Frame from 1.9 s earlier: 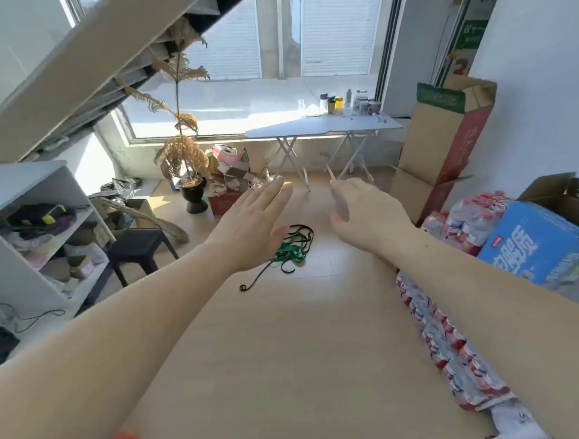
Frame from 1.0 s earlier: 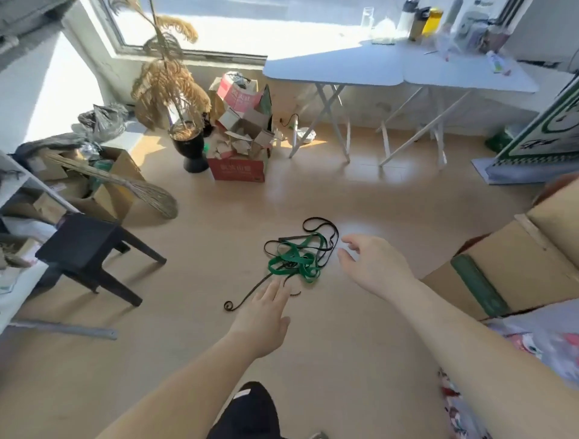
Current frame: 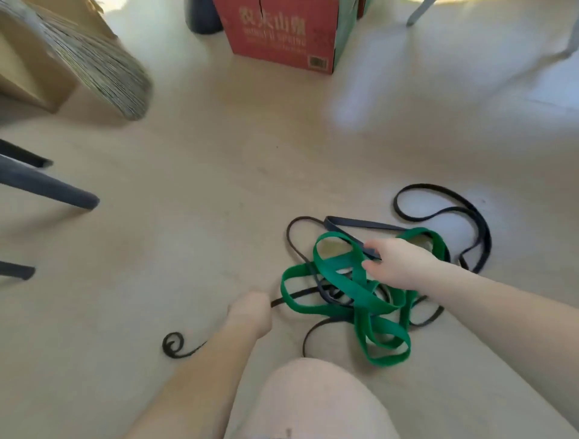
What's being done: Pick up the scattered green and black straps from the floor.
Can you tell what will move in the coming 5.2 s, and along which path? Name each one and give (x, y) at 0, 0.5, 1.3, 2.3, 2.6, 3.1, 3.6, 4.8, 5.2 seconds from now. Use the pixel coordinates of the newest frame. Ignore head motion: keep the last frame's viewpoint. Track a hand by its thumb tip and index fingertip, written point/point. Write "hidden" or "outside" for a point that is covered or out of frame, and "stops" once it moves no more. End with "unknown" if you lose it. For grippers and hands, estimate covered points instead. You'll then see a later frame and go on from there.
tangle of green and black straps: (360, 291) (360, 289) (394, 280) (379, 272) (380, 274) (388, 273) outside hidden hidden
wide black strap: (448, 222) (449, 219) (444, 217) (421, 211) (416, 210) (409, 206) (550, 40) hidden hidden
left hand: (263, 311)/(262, 303) (300, 243)/(294, 242) (414, 239)/(403, 242) (393, 240)/(365, 212) (384, 229)/(375, 220) (398, 219)/(402, 226) unknown
right hand: (360, 259)/(362, 243) (384, 240)/(385, 229) (465, 241)/(477, 247) (402, 238)/(424, 224) (407, 235)/(410, 219) (414, 227)/(401, 217) unknown

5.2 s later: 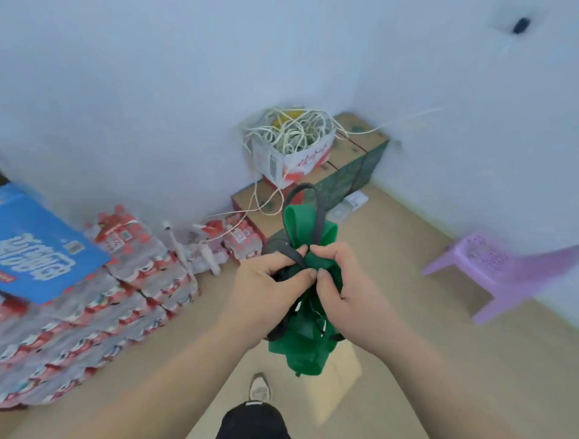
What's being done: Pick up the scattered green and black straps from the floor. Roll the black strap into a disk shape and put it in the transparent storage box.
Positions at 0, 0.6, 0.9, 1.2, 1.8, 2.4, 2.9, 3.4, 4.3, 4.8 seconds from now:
tangle of green and black straps: (306, 294) (485, 191) (496, 152) (470, 130) (430, 139) (399, 202) (385, 231) (379, 236) (378, 233) (386, 227)
wide black strap: (306, 213) (513, 132) (510, 108) (473, 92) (416, 120) (386, 190) (392, 227) (386, 225) (380, 222) (389, 218)
left hand: (312, 273)/(317, 261) (506, 169)/(514, 160) (507, 136)/(511, 129) (477, 115)/(478, 110) (428, 129)/(427, 126) (398, 194)/(399, 194) (379, 226)/(382, 229) (378, 243)/(373, 246) (361, 226)/(350, 223) (374, 225)/(368, 224)
right hand: (319, 267)/(309, 256) (513, 167)/(516, 154) (513, 133)/(515, 122) (483, 111)/(483, 103) (428, 127)/(424, 124) (396, 193)/(392, 193) (381, 223)/(378, 223) (376, 223)/(373, 223) (361, 221)/(365, 221) (366, 215)/(368, 217)

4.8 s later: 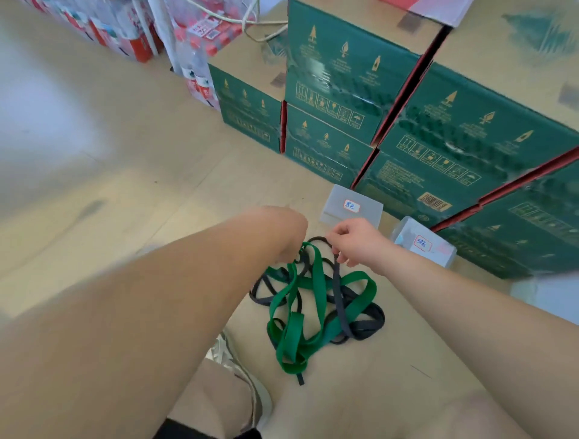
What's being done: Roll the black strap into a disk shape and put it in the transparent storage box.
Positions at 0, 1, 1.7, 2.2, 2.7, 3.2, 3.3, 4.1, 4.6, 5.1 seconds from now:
tangle of green and black straps: (308, 303) (304, 297) (332, 297) stops
wide black strap: (348, 308) (343, 294) (401, 163) (460, 115) (454, 132) (394, 179) (397, 183) (428, 137) (434, 155) (456, 134)
left hand: (284, 247)/(291, 235) (303, 241)/(304, 235) (426, 202)/(388, 205) (417, 163)/(411, 183) (377, 213)/(371, 211) (413, 192)/(408, 149) (412, 190)/(401, 142) (401, 158)/(401, 116) (437, 185)/(427, 129) (397, 158)/(413, 122)
right hand: (330, 233)/(330, 244) (339, 270)/(341, 269) (423, 109)/(418, 73) (445, 142)/(486, 54) (522, 91)/(523, 82) (404, 185)/(396, 146) (399, 190)/(395, 163) (494, 148)/(482, 127) (435, 155)/(446, 127) (502, 138)/(500, 117)

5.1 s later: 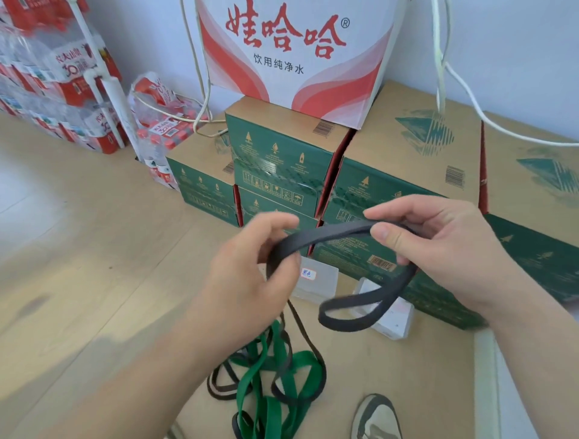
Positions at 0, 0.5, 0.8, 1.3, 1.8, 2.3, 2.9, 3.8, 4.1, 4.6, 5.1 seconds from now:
wide black strap: (339, 234) (304, 268) (300, 285) (329, 252) (302, 237) (298, 263) (310, 263) (295, 243) (307, 271) (307, 268) (316, 275)
left hand: (297, 255)/(302, 227) (321, 272)/(310, 214) (312, 288)/(313, 231) (294, 300)/(304, 286) (285, 259)/(284, 238) (300, 292)/(304, 236) (307, 276)/(301, 263) (272, 267)/(282, 229) (300, 287)/(301, 242) (301, 309)/(310, 276) (307, 284)/(304, 275)
right hand: (376, 233)/(368, 218) (315, 245)/(303, 230) (316, 303)/(302, 268) (350, 247)/(350, 237) (312, 279)/(342, 250) (308, 257)/(307, 253) (327, 295)/(336, 259) (343, 279)/(344, 247) (307, 290)/(309, 242) (321, 274)/(323, 257) (314, 300)/(313, 255)

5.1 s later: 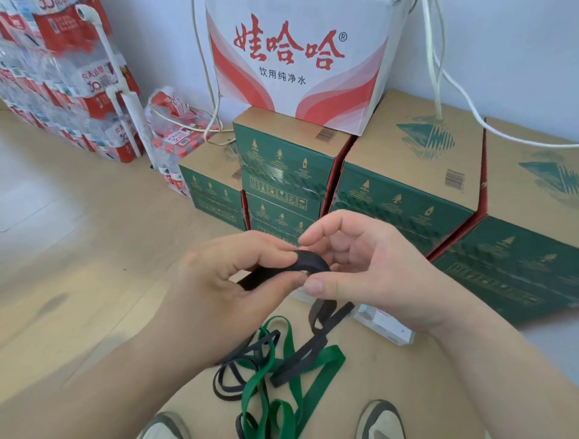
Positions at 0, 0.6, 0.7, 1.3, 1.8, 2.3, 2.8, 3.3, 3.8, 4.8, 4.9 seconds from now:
wide black strap: (308, 264) (330, 227) (322, 230) (290, 268) (299, 273) (299, 268) (292, 250) (298, 246) (292, 252) (309, 254) (307, 253)
left hand: (299, 272)/(296, 264) (266, 274)/(276, 240) (258, 258)/(267, 238) (283, 270)/(282, 245) (289, 265)/(297, 247) (284, 262)/(290, 244) (273, 245)/(286, 236) (275, 241)/(280, 231) (272, 248)/(290, 228) (285, 247)/(296, 234) (283, 248)/(293, 234)
right hand: (306, 288)/(306, 248) (359, 223)/(358, 212) (366, 226)/(360, 216) (298, 267)/(297, 253) (299, 275)/(306, 255) (299, 273)/(301, 255) (304, 254)/(298, 252) (300, 244)/(301, 244) (302, 251)/(304, 256) (309, 242)/(310, 243) (309, 243)/(310, 245)

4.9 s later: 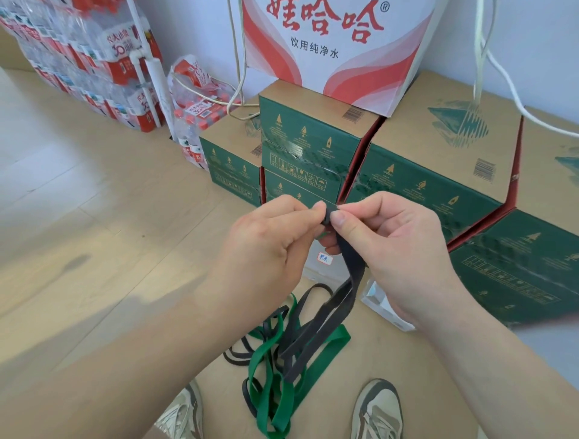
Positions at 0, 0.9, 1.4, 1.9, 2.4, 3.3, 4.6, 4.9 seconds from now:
wide black strap: (335, 228) (323, 232) (325, 221) (327, 234) (324, 228) (323, 207) (323, 226) (321, 215)
left hand: (311, 221)/(322, 208) (303, 215)/(309, 194) (306, 204)/(299, 198) (321, 231)/(309, 229) (303, 222)/(312, 192) (307, 208)/(311, 177) (310, 228)/(322, 189) (308, 218)/(312, 187)
right hand: (338, 219)/(339, 220) (322, 222)/(323, 218) (331, 217)/(334, 214) (327, 220)/(329, 218) (324, 222)/(327, 215) (326, 207)/(337, 205) (329, 223)/(329, 213) (326, 210)/(340, 203)

